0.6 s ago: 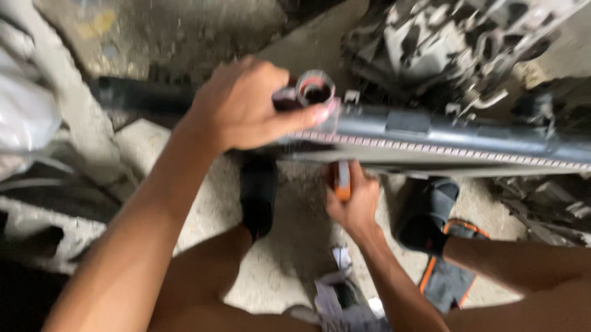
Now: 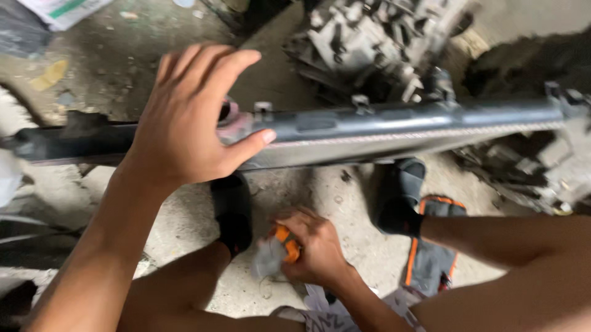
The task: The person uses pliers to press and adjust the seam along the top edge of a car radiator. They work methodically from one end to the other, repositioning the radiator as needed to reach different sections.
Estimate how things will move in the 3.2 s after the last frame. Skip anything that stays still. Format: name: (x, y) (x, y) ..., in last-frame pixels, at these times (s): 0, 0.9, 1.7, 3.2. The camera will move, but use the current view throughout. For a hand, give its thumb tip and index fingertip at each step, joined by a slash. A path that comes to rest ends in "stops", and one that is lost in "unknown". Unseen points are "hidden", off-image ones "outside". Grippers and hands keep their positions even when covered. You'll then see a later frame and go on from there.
black car radiator: (309, 136) (376, 137) (384, 131) (373, 141)
orange-handled pliers: (283, 246) (407, 182) (437, 179) (483, 171)
left hand: (267, 136)/(251, 62) (365, 152)/(336, 114) (371, 150)/(355, 114) (367, 155)/(341, 130)
right hand: (275, 248)/(280, 220) (391, 161)/(385, 167) (421, 163)/(416, 164) (474, 164)/(456, 168)

